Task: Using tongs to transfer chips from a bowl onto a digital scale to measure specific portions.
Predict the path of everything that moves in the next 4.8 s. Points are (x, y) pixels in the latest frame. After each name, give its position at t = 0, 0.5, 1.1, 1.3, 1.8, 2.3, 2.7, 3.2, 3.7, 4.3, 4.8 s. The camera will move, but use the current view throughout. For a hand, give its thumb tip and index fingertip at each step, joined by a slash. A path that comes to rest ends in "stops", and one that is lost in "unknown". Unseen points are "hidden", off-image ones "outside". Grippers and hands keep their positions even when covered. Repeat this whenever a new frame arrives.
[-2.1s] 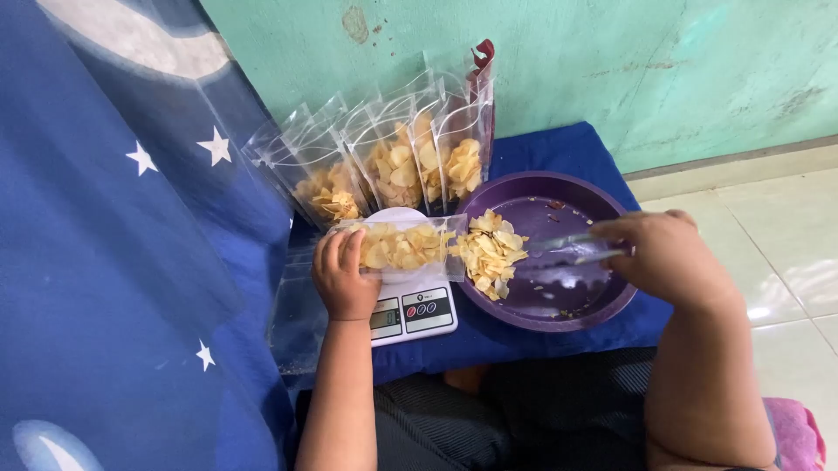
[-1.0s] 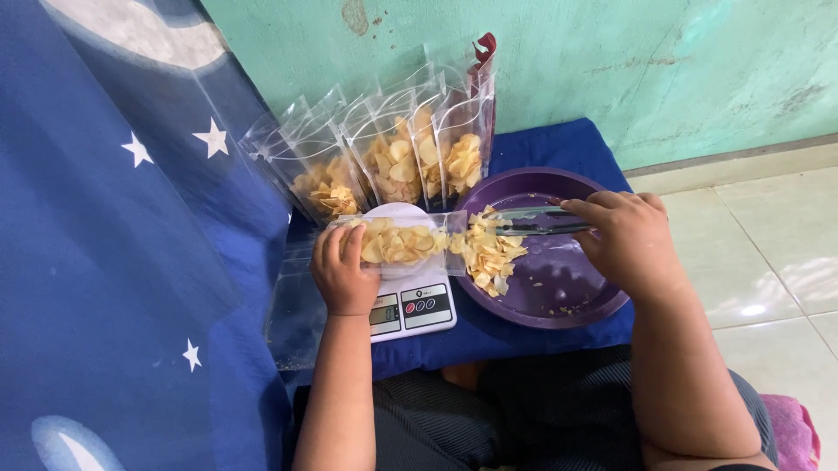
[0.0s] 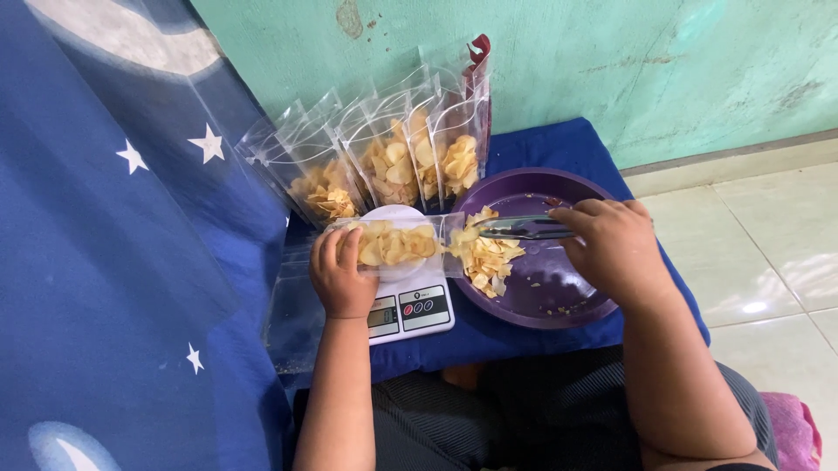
metal tongs: (530, 228) (504, 252) (550, 211) (540, 213) (538, 217) (534, 215) (532, 216) stops
clear pouch of chips: (397, 245) (397, 246) (395, 240) (377, 239) (369, 197) (364, 204) stops
stack of empty clear pouches: (293, 314) (293, 314) (293, 314) (293, 314) (293, 314) (293, 314) (293, 314) (293, 314) (293, 314) (293, 314) (324, 299)
left hand: (363, 245)/(364, 230) (366, 246)/(366, 230) (359, 246)/(355, 228) (356, 239)/(343, 225) (400, 251)/(367, 236) (287, 248)/(306, 239) (289, 247)/(310, 241) (295, 248)/(314, 242) (307, 247)/(319, 245) (310, 242)/(345, 267) (260, 231)/(308, 228)
right hand: (566, 243)/(557, 220) (535, 268)/(522, 242) (575, 239)/(581, 214) (561, 235)/(571, 220) (553, 238)/(568, 225) (548, 240)/(562, 224) (547, 241)/(562, 224) (545, 245)/(559, 223) stops

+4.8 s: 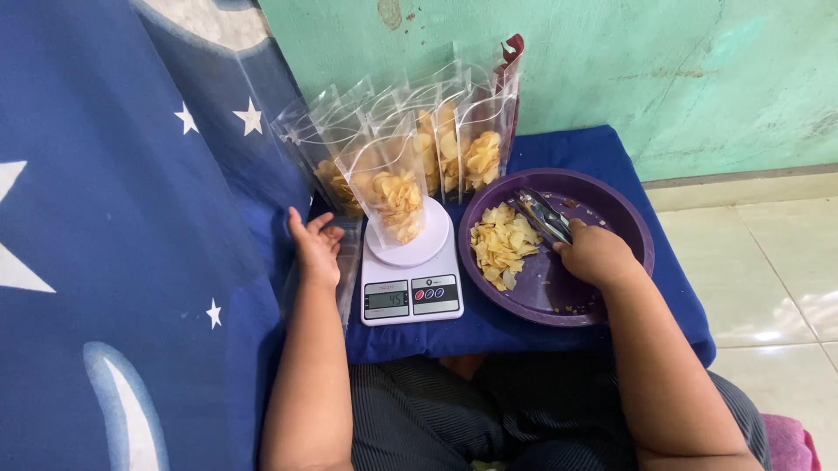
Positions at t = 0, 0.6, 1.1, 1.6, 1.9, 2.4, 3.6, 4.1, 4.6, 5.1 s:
stack of empty clear pouches: (343, 277) (335, 300) (317, 293) (329, 289) (329, 288) (318, 283) (311, 270) (320, 275) (319, 280) (326, 277)
left hand: (288, 206)/(333, 209) (343, 256)/(339, 227) (348, 250)/(330, 238) (348, 232)/(330, 232) (349, 273)/(321, 264) (356, 277)/(329, 239) (359, 256)/(346, 238) (355, 283)/(330, 251) (351, 226)/(327, 207) (361, 227)/(337, 212)

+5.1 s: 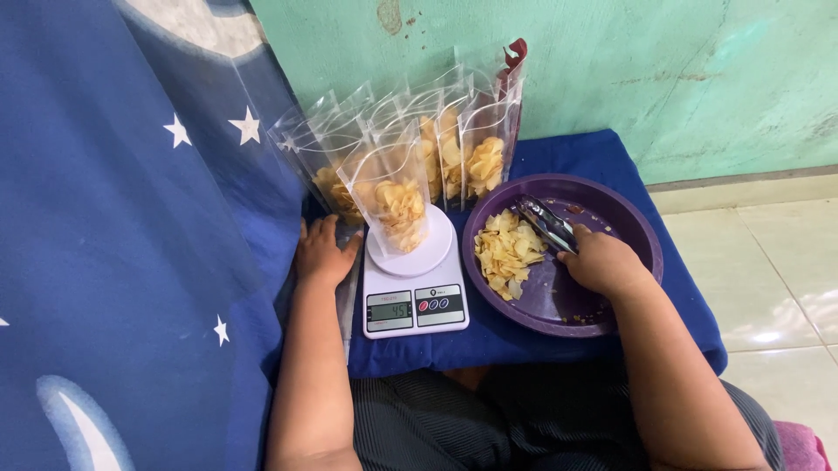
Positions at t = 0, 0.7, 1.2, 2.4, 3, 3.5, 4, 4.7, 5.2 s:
metal tongs: (553, 226) (550, 226) (553, 224) (552, 224) (547, 221) (532, 230) (474, 244) (552, 221) (583, 213)
clear pouch of chips: (393, 195) (393, 195) (393, 195) (390, 190) (395, 229) (398, 234) (400, 240) (394, 236) (387, 233)
stack of empty clear pouches: (327, 290) (335, 297) (301, 294) stops
left hand: (361, 234)/(336, 218) (346, 255)/(335, 232) (325, 207)/(323, 217) (411, 241)/(379, 208) (368, 234)/(363, 214) (364, 235)/(362, 220) (363, 237)/(370, 223) (364, 249)/(356, 221) (368, 240)/(356, 214)
right hand: (564, 257)/(579, 232) (562, 255)/(578, 230) (564, 255)/(580, 229) (561, 255)/(577, 230) (575, 244)/(573, 207) (563, 242)/(559, 217) (509, 253)/(499, 233) (601, 231)/(585, 207) (608, 241)/(613, 201)

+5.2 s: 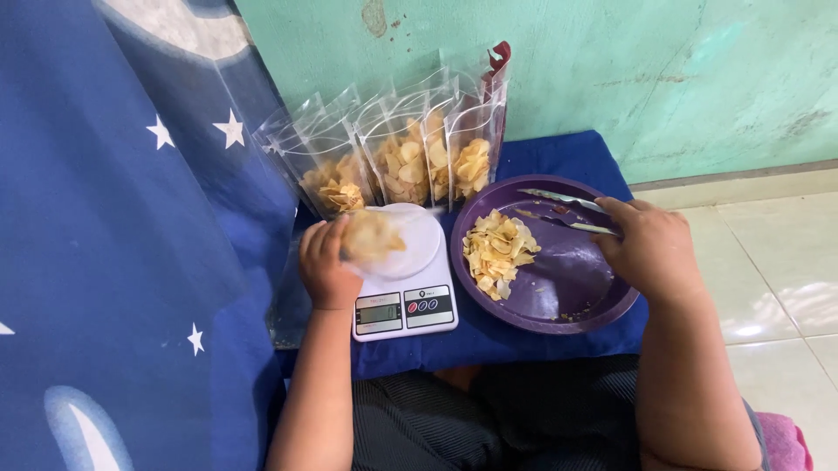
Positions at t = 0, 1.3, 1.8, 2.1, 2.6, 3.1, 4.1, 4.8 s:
metal tongs: (574, 212) (551, 220) (552, 216) (553, 215) (549, 202) (526, 223) (531, 224) (535, 250)
clear pouch of chips: (378, 237) (391, 198) (391, 198) (391, 198) (393, 209) (393, 233) (408, 240) (407, 246)
left hand: (359, 244)/(347, 217) (318, 232)/(330, 235) (350, 241)/(345, 240) (374, 239)/(338, 210) (395, 249)/(375, 230) (357, 243)/(351, 226) (370, 263)/(357, 220) (368, 248)/(355, 223)
right hand: (599, 240)/(604, 200) (566, 248)/(580, 224) (568, 245)/(579, 217) (568, 247)/(578, 216) (562, 238)/(570, 197) (564, 239)/(559, 215) (579, 236)/(563, 210) (578, 255)/(559, 234)

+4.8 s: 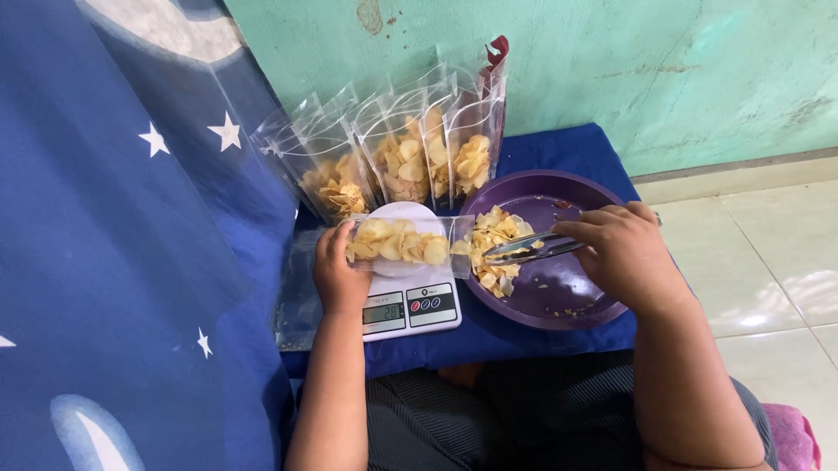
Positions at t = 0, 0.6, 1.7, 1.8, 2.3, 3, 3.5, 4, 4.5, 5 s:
metal tongs: (534, 247) (516, 242) (543, 216) (546, 210) (539, 225) (541, 227) (535, 231) (555, 245) stops
clear pouch of chips: (406, 245) (402, 243) (370, 211) (370, 211) (370, 211) (370, 211) (370, 211) (397, 205) (455, 170) (539, 114)
left hand: (367, 248)/(353, 223) (361, 245)/(351, 223) (312, 246)/(330, 229) (319, 245)/(336, 233) (338, 242)/(351, 239) (277, 253)/(325, 234) (341, 236)/(340, 235) (381, 240)/(360, 239) (366, 235)/(361, 241) (359, 236)/(358, 241)
right hand: (578, 251)/(558, 231) (554, 255)/(540, 230) (573, 244)/(574, 207) (574, 238)/(581, 205) (559, 253)/(574, 232) (559, 258)/(569, 228) (545, 263)/(552, 223) (379, 268)/(436, 150) (423, 202)/(489, 104) (512, 137)/(586, 62)

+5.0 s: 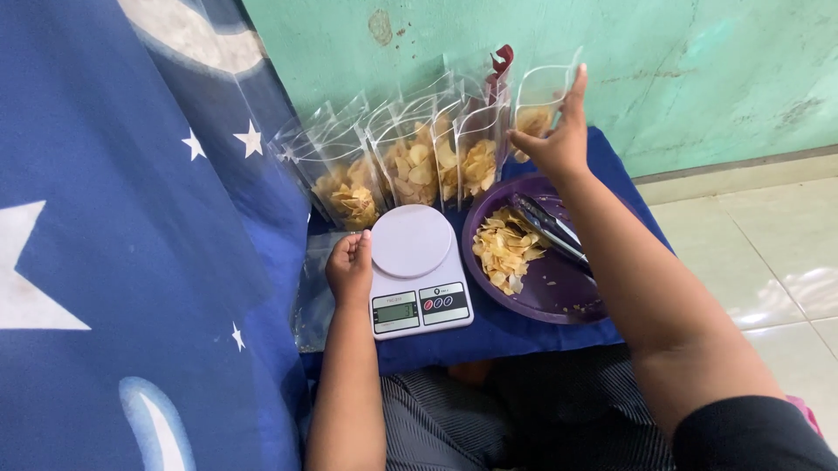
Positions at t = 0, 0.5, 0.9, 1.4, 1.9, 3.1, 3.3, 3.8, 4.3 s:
metal tongs: (555, 232) (555, 232) (549, 230) (554, 209) (558, 213) (524, 234) (522, 233) (541, 247) (521, 239)
clear pouch of chips: (540, 115) (525, 127) stops
empty clear zip pouch: hidden hidden hidden (316, 315) (308, 316) (350, 288) (362, 273) (469, 251) (473, 239)
left hand: (366, 237)/(365, 242) (367, 236)/(366, 241) (365, 239)/(361, 245) (351, 255)/(318, 237) (354, 260)/(308, 244) (447, 275)/(396, 203) (456, 275)/(417, 200) (510, 268)/(531, 238) (524, 281)/(469, 207)
right hand: (513, 138)/(584, 65) (519, 164)/(570, 99) (549, 261)/(549, 220) (570, 251)/(572, 214) (577, 241)/(590, 216) (540, 256)/(544, 235) (538, 257)/(540, 238) (530, 276)/(533, 243) (524, 269)/(524, 247)

